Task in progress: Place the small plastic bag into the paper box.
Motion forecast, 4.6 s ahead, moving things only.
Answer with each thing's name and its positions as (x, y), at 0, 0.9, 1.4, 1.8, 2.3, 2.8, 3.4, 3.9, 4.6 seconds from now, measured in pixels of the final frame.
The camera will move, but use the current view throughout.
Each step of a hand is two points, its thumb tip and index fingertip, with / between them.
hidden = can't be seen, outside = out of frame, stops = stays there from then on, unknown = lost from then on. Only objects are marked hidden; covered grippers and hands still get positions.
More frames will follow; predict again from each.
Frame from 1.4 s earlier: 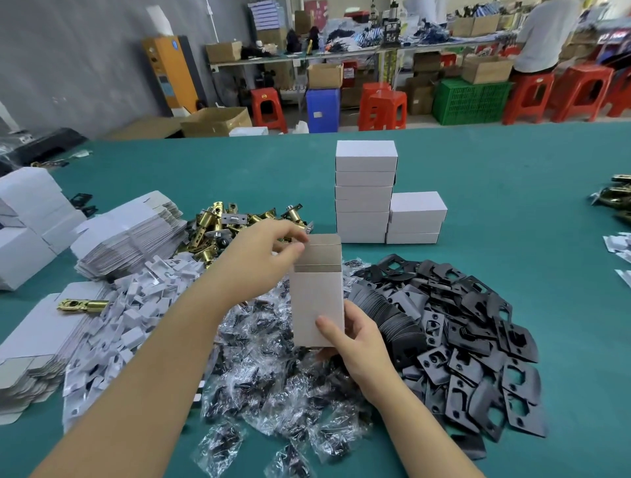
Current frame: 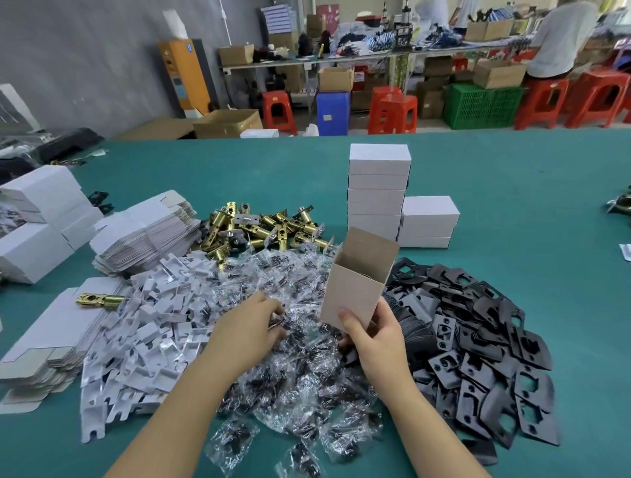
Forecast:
small white paper box: (355, 286) (346, 290) (342, 293) (341, 293) (340, 293) (336, 292) (340, 308) (338, 310) (336, 313)
small clear plastic bag of screws: hidden (271, 294) (313, 242) (341, 262) hidden hidden hidden hidden hidden
left hand: (288, 326)/(285, 309) (273, 292)/(280, 287) (295, 237)/(300, 227) (327, 252)/(338, 245) (322, 262)/(334, 260) (319, 296)/(327, 267) (324, 303)/(334, 282) (324, 280)/(334, 273) (319, 288)/(339, 269)
right hand: (339, 309)/(352, 295) (334, 316)/(345, 297) (331, 319)/(341, 300) (332, 318)/(341, 300) (331, 318)/(338, 305) (335, 316)/(348, 287) (348, 313)/(353, 289) (347, 313)/(351, 287) (355, 307)/(349, 286)

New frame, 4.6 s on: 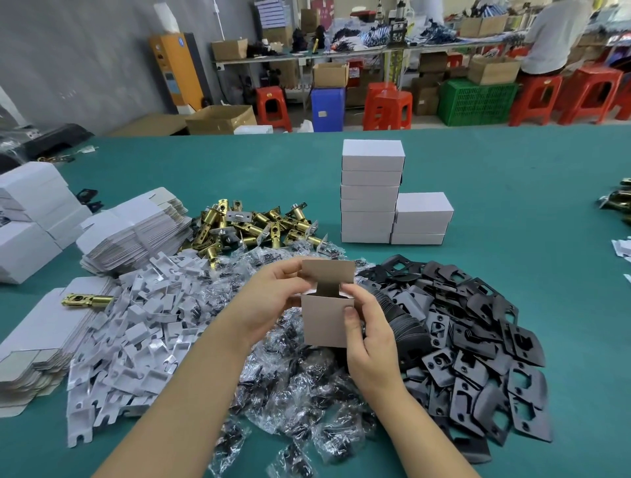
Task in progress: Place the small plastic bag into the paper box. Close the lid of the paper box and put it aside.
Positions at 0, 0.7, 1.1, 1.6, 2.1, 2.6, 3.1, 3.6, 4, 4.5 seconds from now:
small white paper box: (328, 311) (328, 316) (329, 317) (331, 318) (330, 319) (336, 320) (329, 315) (330, 286) (396, 273) (451, 198)
left hand: (311, 286)/(331, 267) (329, 306)/(336, 297) (328, 308)/(334, 277) (333, 300)/(338, 284) (333, 298)/(341, 281) (335, 310)/(343, 283) (322, 310)/(326, 273) (310, 283)/(314, 278) (307, 249)/(314, 262) (302, 267)/(298, 249)
right hand: (348, 306)/(341, 285) (351, 314)/(344, 286) (355, 307)/(347, 287) (345, 308)/(353, 278) (347, 310)/(351, 275) (351, 309)/(348, 282) (350, 310)/(349, 283) (325, 321)/(351, 274) (389, 304)/(415, 256) (454, 216)/(462, 187)

